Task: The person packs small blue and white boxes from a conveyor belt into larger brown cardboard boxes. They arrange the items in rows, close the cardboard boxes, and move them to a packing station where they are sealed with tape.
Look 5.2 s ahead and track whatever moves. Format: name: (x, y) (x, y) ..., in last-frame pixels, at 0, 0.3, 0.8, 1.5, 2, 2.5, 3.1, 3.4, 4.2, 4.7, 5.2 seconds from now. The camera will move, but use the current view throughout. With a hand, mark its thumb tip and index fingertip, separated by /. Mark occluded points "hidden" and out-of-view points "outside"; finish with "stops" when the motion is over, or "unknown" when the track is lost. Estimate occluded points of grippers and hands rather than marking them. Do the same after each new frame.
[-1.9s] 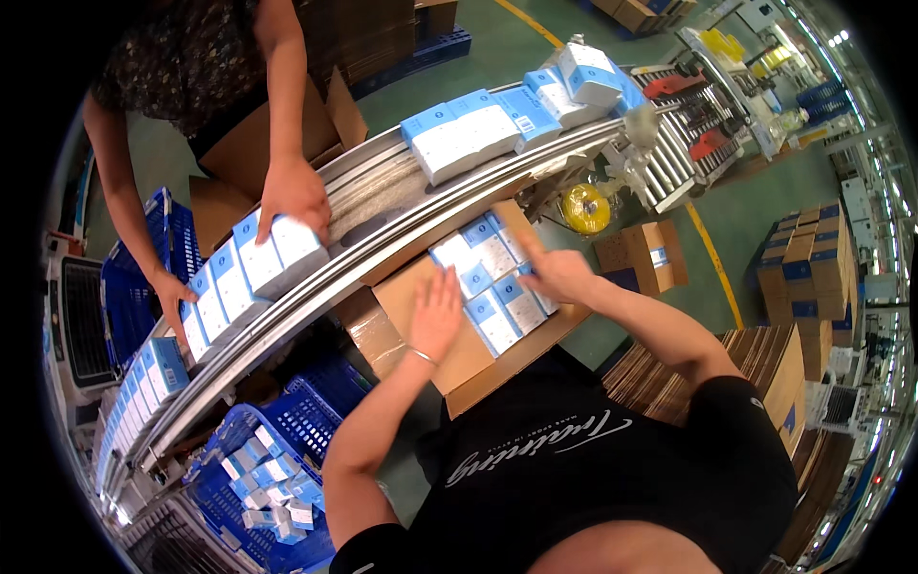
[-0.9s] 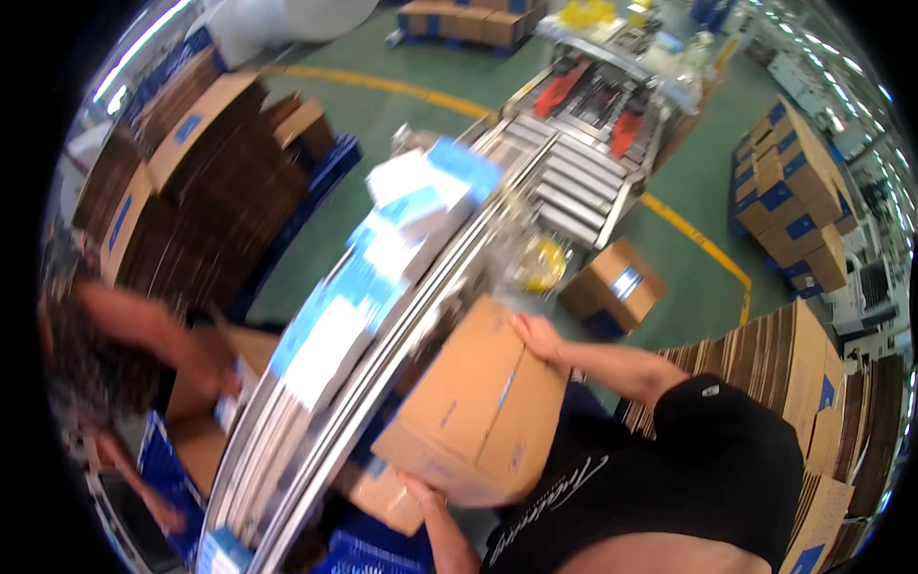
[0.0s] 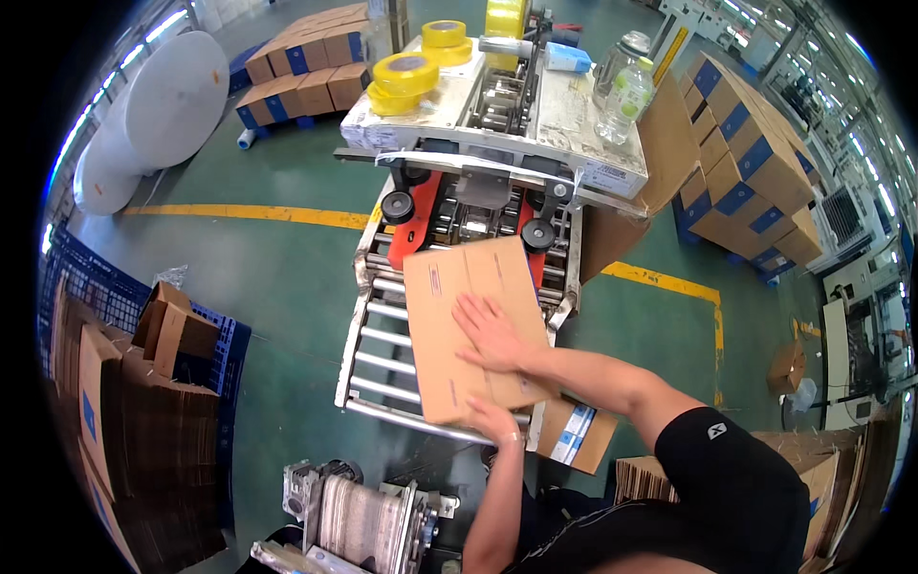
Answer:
brown cardboard carton: (473, 330) (475, 261) (457, 253) hidden hidden hidden hidden hidden hidden hidden hidden
left hand: (470, 395)/(461, 399) (453, 309)/(443, 333) (565, 522)/(557, 520) unknown
right hand: (463, 358)/(461, 315) (480, 309)/(488, 270) (601, 513)/(590, 500) outside unknown

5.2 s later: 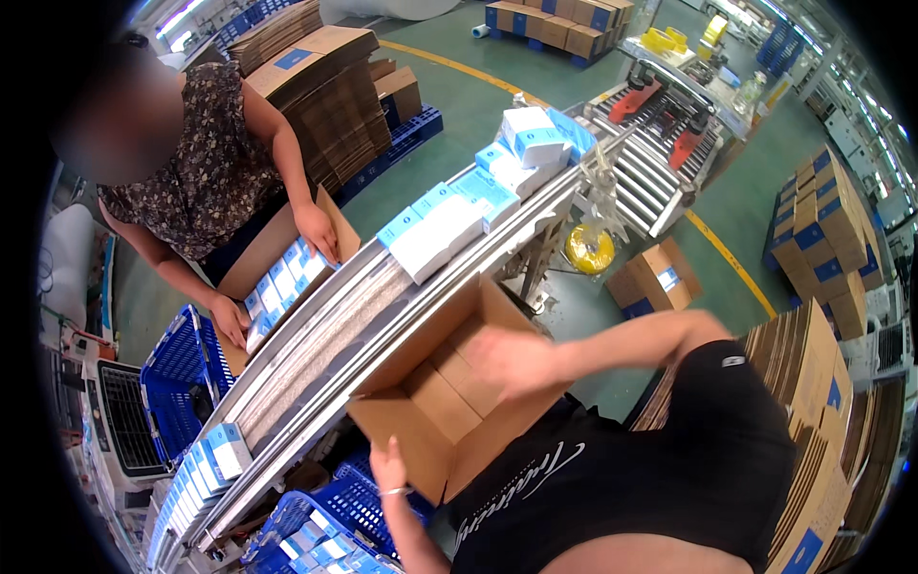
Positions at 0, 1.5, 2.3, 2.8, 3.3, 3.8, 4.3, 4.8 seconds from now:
brown cardboard carton: (452, 390) (447, 409) stops
row of blue and white boxes: hidden (346, 297) (348, 292) (331, 317) (334, 319) (398, 387) (479, 409) (456, 405)
left hand: (392, 439)/(385, 426) (301, 358)/(272, 354) (316, 337)/(322, 330) (306, 367)/(270, 356) (313, 358)/(286, 372) (374, 434)/(329, 433) (452, 442)/(455, 446) (427, 425)/(418, 424)
right hand: (505, 393)/(473, 369) (379, 300)/(382, 269) (408, 270)/(394, 231) (403, 268)/(419, 224) (390, 263)/(424, 236) (474, 338)/(493, 277) (518, 383)/(513, 370) (468, 388)/(460, 378)

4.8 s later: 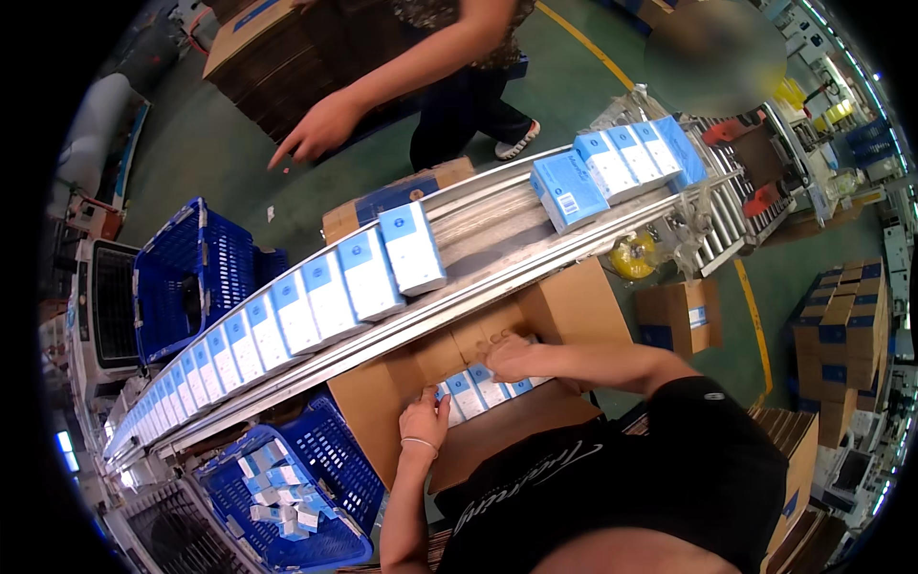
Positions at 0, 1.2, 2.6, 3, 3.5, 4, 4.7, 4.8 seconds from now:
row of blue and white boxes: (485, 387) (476, 411) (476, 411) (476, 411) hidden hidden hidden hidden
row of blue and white boxes: hidden (501, 325) (461, 360) (461, 360) (461, 360) (461, 360) (461, 360) hidden
row of blue and white boxes: hidden (275, 330) (406, 256) (443, 233) (495, 390) stops
row of blue and white boxes: hidden hidden (237, 400) (237, 400) (237, 400) (287, 352) (432, 324) (476, 387)
left hand: (447, 397)/(436, 392) (434, 376)/(363, 367) (358, 280)/(316, 295) (387, 271)/(327, 282) (461, 412)/(444, 401) (301, 334)/(282, 344) (394, 371)/(330, 361) (433, 421)/(376, 406)
right hand: (497, 368)/(489, 354) (587, 310)/(601, 252) (483, 213)/(504, 186) (522, 212)/(551, 164) (543, 395)/(549, 357) (515, 366)/(516, 346) (540, 298)/(567, 232) (562, 362)/(588, 300)

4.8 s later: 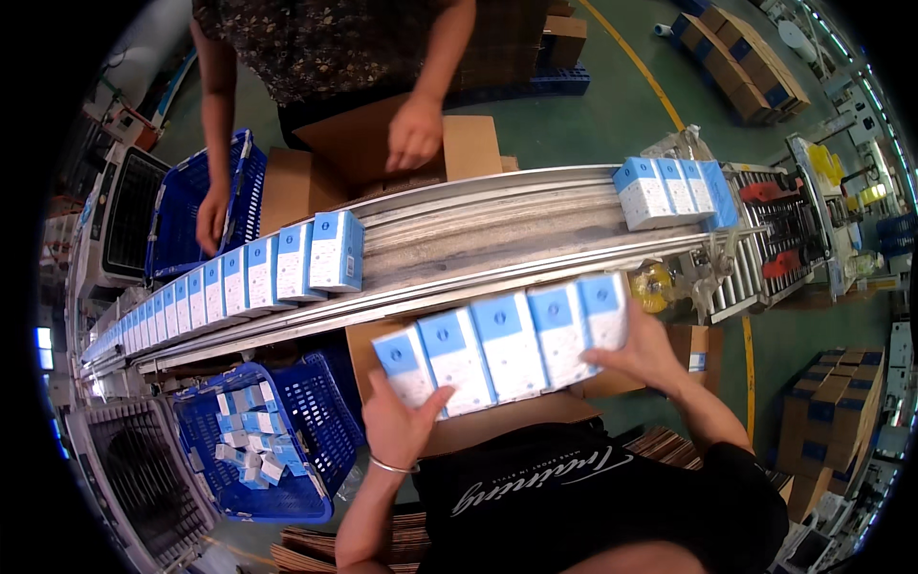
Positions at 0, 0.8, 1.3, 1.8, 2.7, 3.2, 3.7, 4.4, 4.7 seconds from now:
row of blue and white boxes: (505, 346) (487, 327) (487, 327) (487, 327) (487, 327) (487, 327) (487, 327) hidden hidden
row of blue and white boxes: (664, 192) (664, 192) (606, 194) (332, 256) (503, 386) stops
row of blue and white boxes: hidden hidden hidden (198, 338) (198, 338) (198, 338) (311, 267) (507, 335) (492, 327)
left hand: (446, 380)/(392, 355) (457, 369)/(444, 349) (479, 240)/(457, 219) (292, 265)/(261, 276) (450, 410)/(427, 391) (479, 376)/(461, 352) (283, 265)/(253, 283) (441, 370)/(384, 347) (448, 345)/(421, 339)
right hand: (581, 348)/(612, 299) (586, 264)/(580, 251) (643, 177)/(648, 190) (442, 240)/(449, 220) (582, 372)/(594, 325) (570, 383)/(586, 351) (533, 321)/(536, 311) (564, 351)/(601, 289) (553, 320)/(571, 285)

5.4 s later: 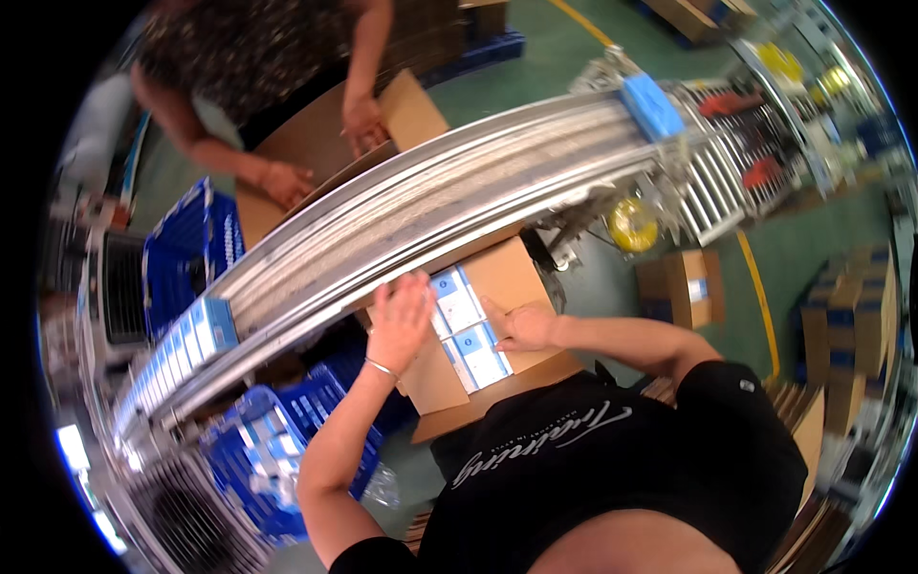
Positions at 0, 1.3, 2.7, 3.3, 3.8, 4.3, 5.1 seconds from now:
brown cardboard carton: (470, 333) (714, 261) (741, 133) hidden hidden hidden hidden
brown cardboard carton: (680, 288) (680, 288) (680, 288) (684, 292) (680, 313) (714, 320) (740, 154)
left hand: (431, 338)/(430, 294) (641, 239)/(653, 245) (694, 267)/(688, 264) (668, 279)/(669, 256) (671, 259)/(659, 258) (719, 268)/(705, 272) (677, 191)/(676, 200)
right hand: (501, 351)/(494, 311) (776, 222)/(774, 229) (722, 321)/(725, 324) (683, 325)/(678, 338) (677, 370)/(667, 368) (693, 372)/(688, 362) (720, 160)/(726, 143)

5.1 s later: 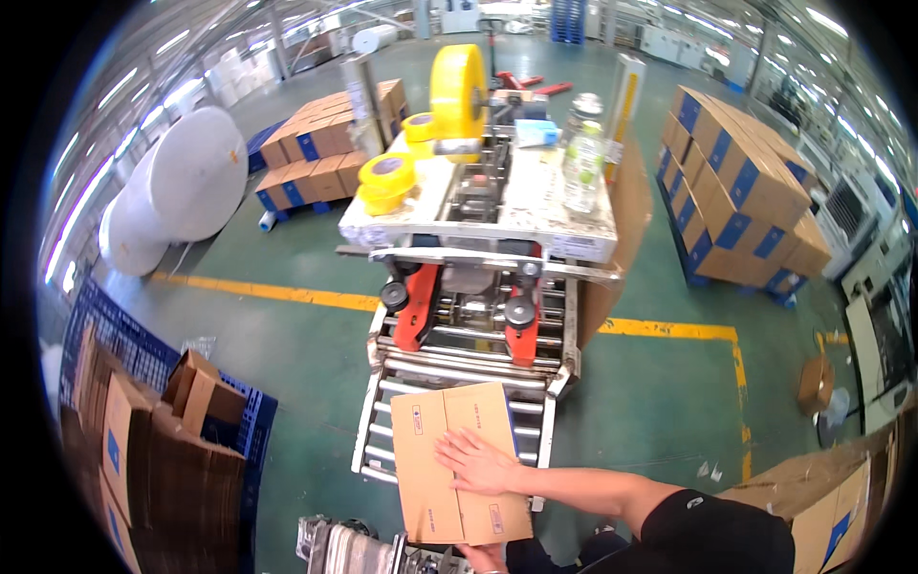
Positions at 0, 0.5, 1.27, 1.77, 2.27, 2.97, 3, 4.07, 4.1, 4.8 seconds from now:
brown cardboard carton: (459, 462) (446, 422) (442, 316) (462, 305) hidden hidden hidden hidden hidden hidden
left hand: (459, 538)/(471, 525) (451, 443)/(427, 462) (419, 342)/(420, 352) (515, 534)/(511, 535) unknown
right hand: (453, 483)/(438, 452) (466, 402)/(448, 378) (641, 529)/(647, 529) (633, 428)/(632, 428) outside outside outside unknown

